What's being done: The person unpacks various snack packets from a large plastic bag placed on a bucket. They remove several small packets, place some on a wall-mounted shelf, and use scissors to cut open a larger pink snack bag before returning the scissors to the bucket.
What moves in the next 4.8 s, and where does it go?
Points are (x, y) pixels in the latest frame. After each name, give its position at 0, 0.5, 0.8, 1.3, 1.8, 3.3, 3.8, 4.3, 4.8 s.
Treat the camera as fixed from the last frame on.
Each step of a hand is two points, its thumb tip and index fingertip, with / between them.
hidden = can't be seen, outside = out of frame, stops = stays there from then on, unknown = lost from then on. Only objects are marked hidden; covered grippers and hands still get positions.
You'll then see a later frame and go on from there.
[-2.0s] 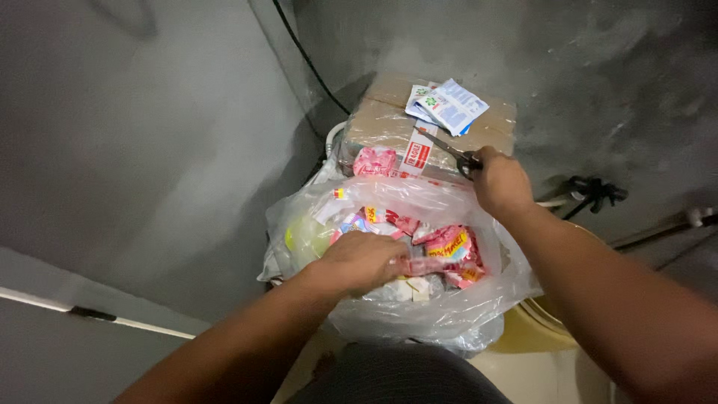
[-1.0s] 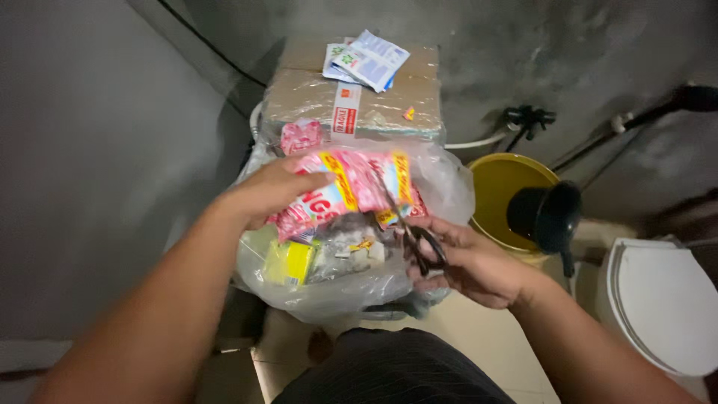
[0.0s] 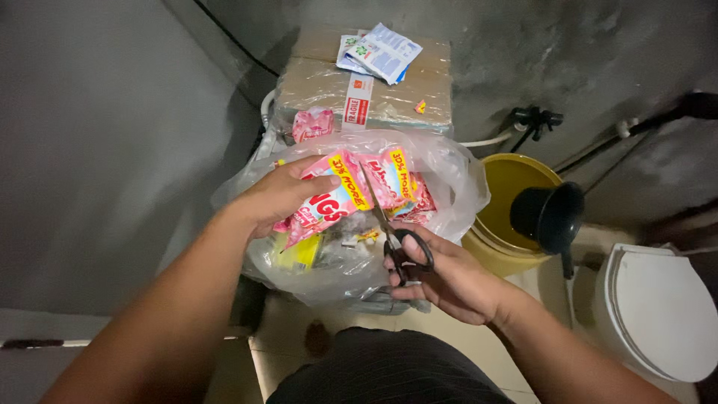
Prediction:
black-handled scissors: (390, 233) (382, 232) (382, 232) (379, 234) (376, 238) (383, 239) (380, 239) stops
pink Wings sachet: (325, 204) (322, 204) (319, 206) (315, 209) (312, 211) (309, 241) (305, 240) (310, 240) (315, 246)
pink Wings sachet: (385, 180) (378, 181) (379, 181) (375, 181) (371, 183) (387, 171) (389, 171) (390, 176) (398, 188)
left hand: (334, 182)/(330, 164) (331, 183)/(336, 167) (329, 184)/(334, 166) (324, 184)/(326, 164) (322, 188)/(320, 166) (333, 203)/(355, 172) (329, 207)/(354, 173) (335, 210)/(356, 175) (343, 215)/(358, 193)
right hand: (411, 238)/(386, 229) (401, 243)/(381, 227) (399, 246)/(381, 230) (390, 258)/(378, 233) (391, 250)/(372, 233) (405, 246)/(380, 245) (401, 253)/(377, 240) (400, 254)/(378, 245) (390, 249)/(380, 247)

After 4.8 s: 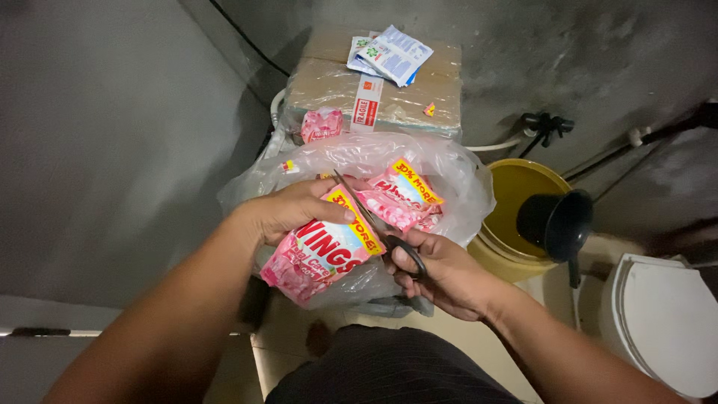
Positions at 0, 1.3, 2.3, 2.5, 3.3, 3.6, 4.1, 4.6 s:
black-handled scissors: (384, 239) (422, 199) (448, 210) (441, 211) (431, 210) (427, 167) (407, 94) (402, 100)
pink Wings sachet: (321, 247) (319, 220) (374, 146) (359, 162) (341, 180) (342, 177) (335, 191) (347, 200)
left hand: (350, 218)/(365, 196) (351, 189)/(347, 180) (356, 123)/(354, 122) (331, 143)/(332, 139) (348, 241)/(365, 207) (355, 214)/(365, 198) (311, 184)/(318, 172) (341, 216)/(333, 181)
right hand: (396, 252)/(386, 250) (428, 209)/(417, 208) (452, 221)/(441, 213) (448, 220)/(435, 215) (426, 222)/(429, 207) (439, 190)/(437, 174) (425, 103)/(423, 94) (380, 179)/(376, 171)

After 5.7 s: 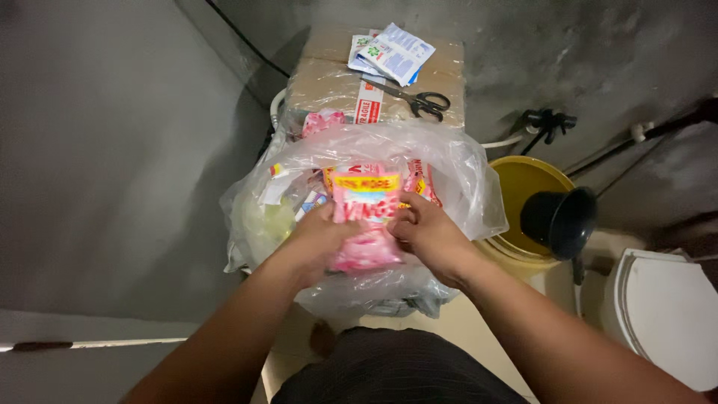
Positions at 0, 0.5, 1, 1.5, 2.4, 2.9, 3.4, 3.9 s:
pink Wings sachet: (366, 220) (318, 206) (315, 207) (332, 192) (340, 190) (348, 183) (283, 164) (293, 173)
pink Wings sachet: (417, 185) (417, 185) (405, 200) (371, 215) (374, 229) (366, 234) (310, 205) (316, 222)
left hand: (363, 224)/(362, 211) (319, 209)/(305, 197) (317, 210)/(318, 199) (351, 208)/(367, 201) (369, 212)/(367, 206) (371, 221)/(370, 204) (318, 193)/(310, 173) (322, 207)/(312, 180)
right hand: (390, 226)/(388, 205) (372, 268)/(381, 223) (388, 223)/(395, 211) (390, 214)/(401, 183) (386, 206)/(387, 216) (391, 200)/(387, 205) (400, 229)/(398, 214) (369, 211)/(375, 196)

